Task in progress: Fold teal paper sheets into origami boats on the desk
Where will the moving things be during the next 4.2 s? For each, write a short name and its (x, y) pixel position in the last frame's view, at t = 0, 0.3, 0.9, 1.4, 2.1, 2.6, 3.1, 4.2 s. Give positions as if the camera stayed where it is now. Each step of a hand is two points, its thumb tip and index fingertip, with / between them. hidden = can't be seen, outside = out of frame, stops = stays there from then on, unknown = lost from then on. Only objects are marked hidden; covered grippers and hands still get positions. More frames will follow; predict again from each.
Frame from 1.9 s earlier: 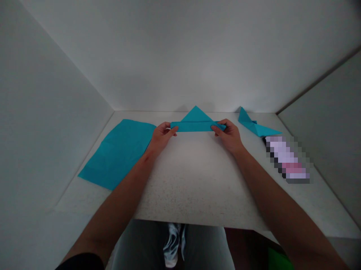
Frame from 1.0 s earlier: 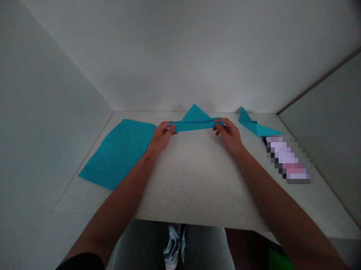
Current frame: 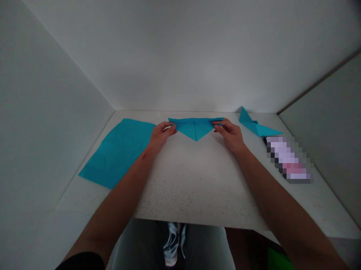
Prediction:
teal origami paper boat: (196, 127) (195, 130) (194, 130) (197, 135) (197, 135) (197, 128) (194, 126) (192, 128)
left hand: (176, 126)/(172, 125) (178, 128)/(174, 127) (179, 130)/(170, 118) (179, 129)/(179, 127) (182, 134)/(180, 129) (183, 134)/(179, 132) (183, 135)/(179, 130) (180, 132)/(171, 126)
right hand: (213, 127)/(212, 125) (211, 130)/(211, 126) (212, 129)/(210, 123) (213, 127)/(214, 125) (210, 137)/(210, 131) (210, 135)/(215, 119) (211, 130)/(213, 128) (208, 132)/(210, 120)

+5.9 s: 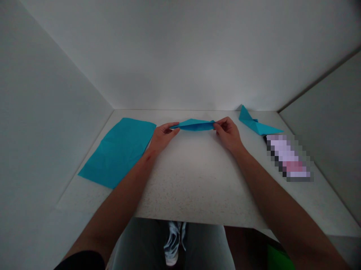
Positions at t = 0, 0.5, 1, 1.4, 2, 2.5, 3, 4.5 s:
teal origami paper boat: (193, 125) (191, 130) (190, 132) (193, 141) (193, 141) (195, 132) (193, 128) (196, 129)
left hand: (179, 129)/(178, 124) (179, 131)/(179, 130) (187, 141)/(184, 120) (184, 139)/(183, 138) (185, 143)/(181, 136) (183, 132)/(180, 133) (181, 131)/(181, 126) (186, 136)/(189, 130)
right hand: (212, 124)/(216, 125) (206, 133)/(207, 132) (200, 140)/(193, 136) (201, 138)/(197, 133) (200, 139)/(202, 136) (205, 134)/(207, 130) (205, 133)/(204, 125) (210, 127)/(204, 119)

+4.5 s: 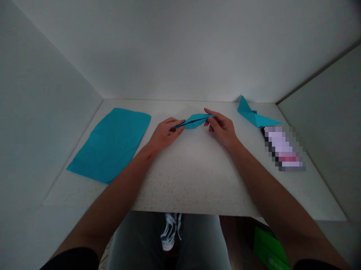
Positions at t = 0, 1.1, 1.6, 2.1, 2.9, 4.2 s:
teal origami paper boat: (194, 121) (192, 124) (187, 135) (191, 128) (189, 121) (229, 109)
left hand: (183, 128)/(186, 122) (187, 134)/(188, 123) (189, 130)/(185, 126) (181, 121)/(178, 123) (187, 127)/(184, 126) (174, 116)/(173, 114)
right hand: (208, 118)/(203, 110) (199, 129)/(197, 112) (196, 133)/(195, 135) (205, 123)/(204, 128) (206, 122)/(208, 122) (240, 114)/(238, 118)

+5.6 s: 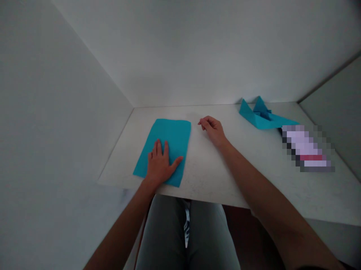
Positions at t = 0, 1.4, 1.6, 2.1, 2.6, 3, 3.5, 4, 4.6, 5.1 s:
teal paper sheet: (165, 149) (187, 127) (195, 119) (191, 117) (190, 124) (191, 120) (193, 119) (193, 124) (190, 124) (189, 118)
left hand: (179, 155)/(166, 141) (170, 111)/(168, 111) (179, 117)/(177, 114) (177, 115)/(169, 109) (176, 116)/(173, 113) (178, 115)/(179, 117) (180, 117)/(178, 112) (176, 122)/(186, 120) (188, 127)/(187, 117) (182, 121)/(184, 114)
right hand: (199, 119)/(199, 126) (206, 119)/(207, 123) (213, 112)/(213, 115) (213, 112)/(218, 101) (212, 115)/(212, 115) (212, 116)/(216, 108) (212, 117)/(214, 107) (213, 121)/(207, 118) (204, 125)/(201, 120) (204, 127)/(206, 114)

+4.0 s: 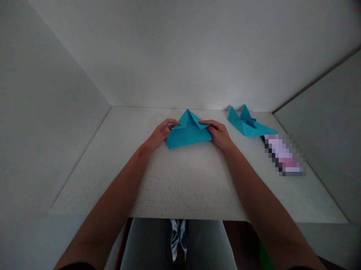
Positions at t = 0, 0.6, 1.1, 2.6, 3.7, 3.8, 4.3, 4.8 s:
teal paper sheet: (188, 131) (185, 130) (184, 124) (188, 121) (190, 120) (191, 123) (188, 133) (187, 136)
left hand: (169, 128)/(178, 125) (180, 132)/(178, 121) (174, 127)/(175, 118) (172, 124)/(173, 122) (171, 125)/(170, 119) (171, 126)/(173, 125) (175, 131)/(171, 123) (177, 139)/(170, 124)
right hand: (205, 127)/(199, 123) (197, 131)/(193, 125) (198, 133)/(199, 119) (200, 128)/(202, 113) (206, 122)/(206, 116) (208, 123)/(206, 119) (198, 133)/(200, 124) (198, 135)/(203, 125)

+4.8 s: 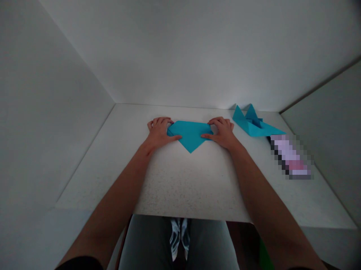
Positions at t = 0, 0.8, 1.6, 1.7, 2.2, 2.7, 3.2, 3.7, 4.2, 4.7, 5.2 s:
teal paper sheet: (191, 134) (194, 125) (198, 123) (197, 123) (191, 121) (190, 124) (188, 124) (193, 126) (195, 124) (194, 114) (192, 116)
left hand: (180, 137)/(173, 122) (175, 124)/(168, 115) (178, 126)/(178, 123) (178, 127)/(175, 119) (173, 121)/(165, 112) (172, 121)/(165, 112) (170, 118)/(167, 112) (176, 121)/(174, 121) (172, 123)/(175, 120) (176, 120)/(174, 121) (179, 126)/(175, 121)
right hand: (201, 134)/(207, 124) (212, 122)/(218, 114) (216, 119)/(225, 106) (215, 120)/(222, 108) (213, 124)/(211, 119) (212, 122)/(210, 119) (208, 125)/(209, 118) (209, 121)/(210, 120) (212, 123)/(212, 118) (211, 120)/(213, 118) (209, 121)/(212, 117)

